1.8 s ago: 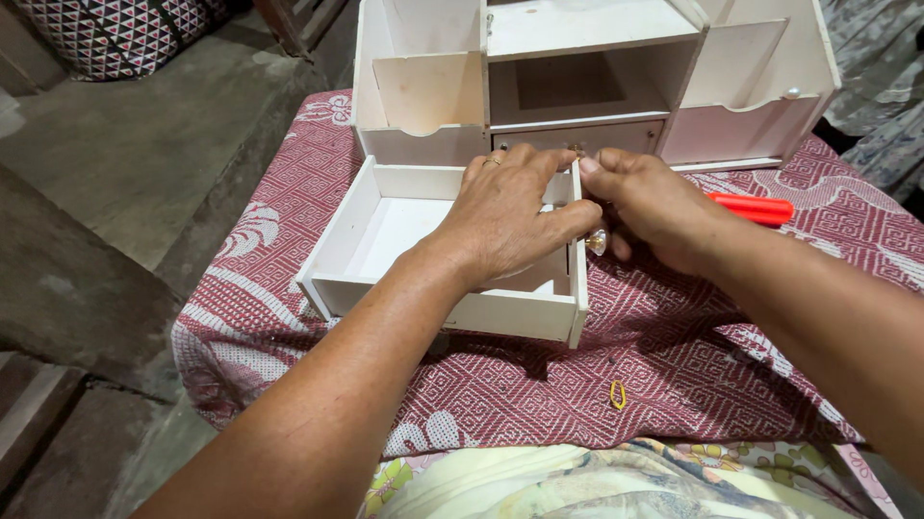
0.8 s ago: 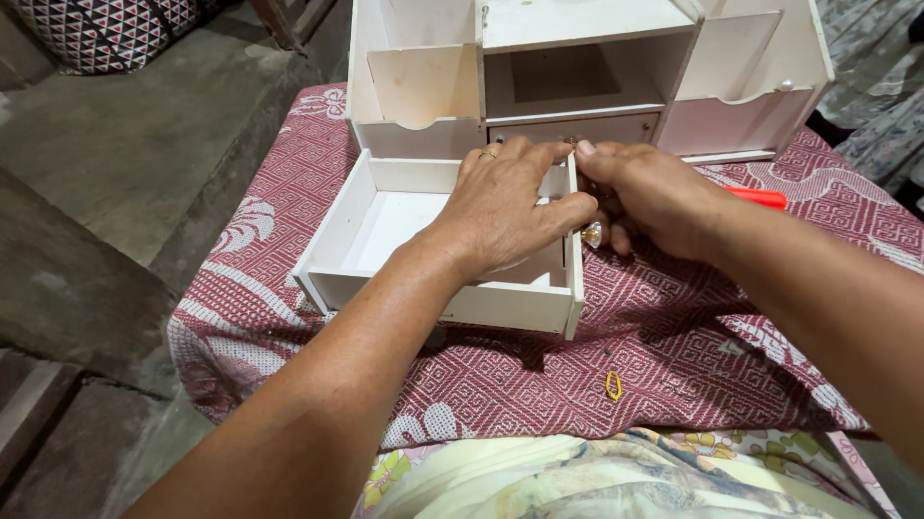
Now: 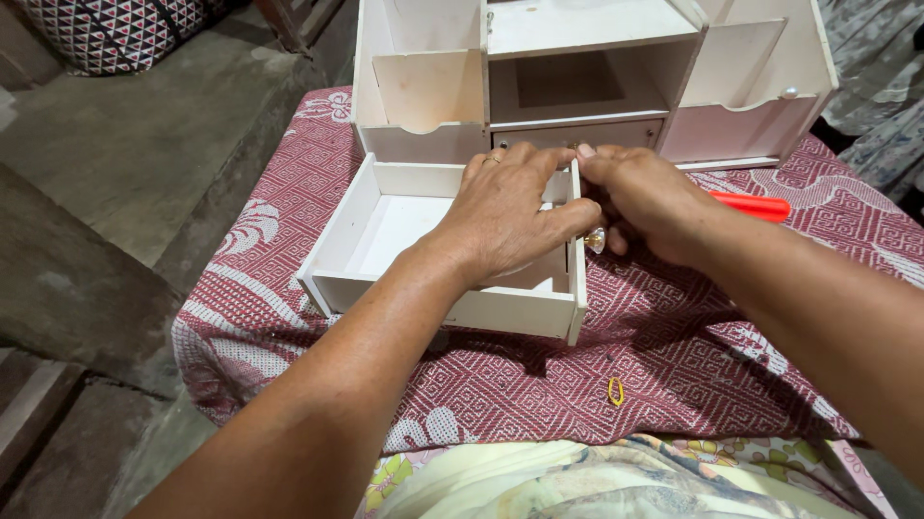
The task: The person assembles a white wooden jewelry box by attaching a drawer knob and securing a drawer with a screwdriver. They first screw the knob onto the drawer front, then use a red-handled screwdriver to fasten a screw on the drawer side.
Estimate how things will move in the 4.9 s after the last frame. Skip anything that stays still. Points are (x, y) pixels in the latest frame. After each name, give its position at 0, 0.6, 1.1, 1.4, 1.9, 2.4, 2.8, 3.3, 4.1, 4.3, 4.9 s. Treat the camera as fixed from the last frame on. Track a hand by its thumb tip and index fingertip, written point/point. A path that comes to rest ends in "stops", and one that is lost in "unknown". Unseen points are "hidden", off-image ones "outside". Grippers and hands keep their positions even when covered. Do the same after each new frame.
right hand: (580, 151)/(572, 184) (585, 145)/(575, 186) (583, 165)/(587, 197) (585, 152)/(575, 179) (590, 147)/(573, 182) (584, 171)/(586, 199) (583, 160)/(579, 188) (580, 148)/(580, 181) (582, 157)/(574, 183) (581, 162)/(582, 192) (584, 170)/(586, 197)

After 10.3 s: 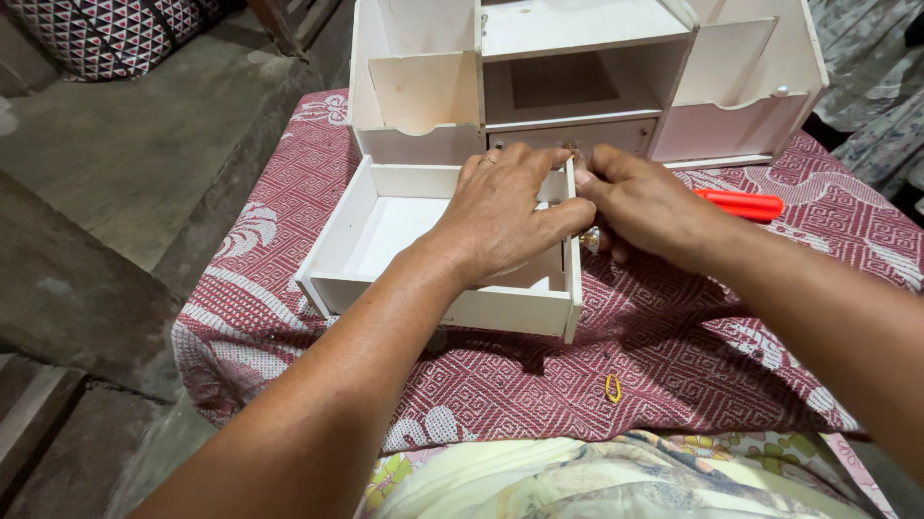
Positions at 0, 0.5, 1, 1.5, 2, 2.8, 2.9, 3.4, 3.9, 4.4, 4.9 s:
right hand: (576, 171)/(573, 194) (570, 161)/(568, 192) (576, 156)/(569, 189) (580, 151)/(575, 190) (577, 156)/(573, 188) (577, 166)/(577, 184) (580, 154)/(579, 183) (574, 164)/(578, 193) (579, 165)/(576, 188) (573, 168)/(576, 187) (575, 174)/(580, 202)

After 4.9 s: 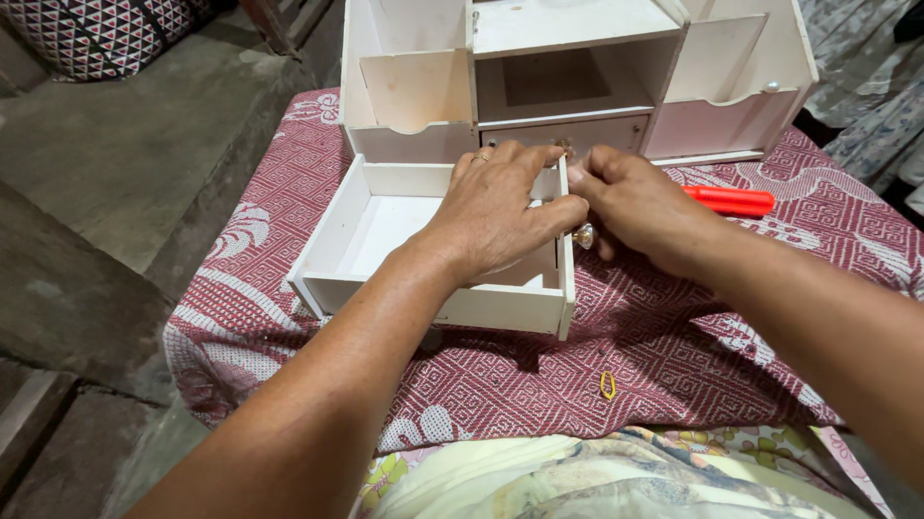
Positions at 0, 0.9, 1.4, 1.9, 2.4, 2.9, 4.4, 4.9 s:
right hand: (569, 172)/(574, 200) (573, 157)/(568, 189) (568, 169)/(569, 193) (568, 162)/(569, 192) (567, 157)/(563, 183) (575, 149)/(570, 183) (569, 155)/(566, 174) (570, 166)/(572, 187)

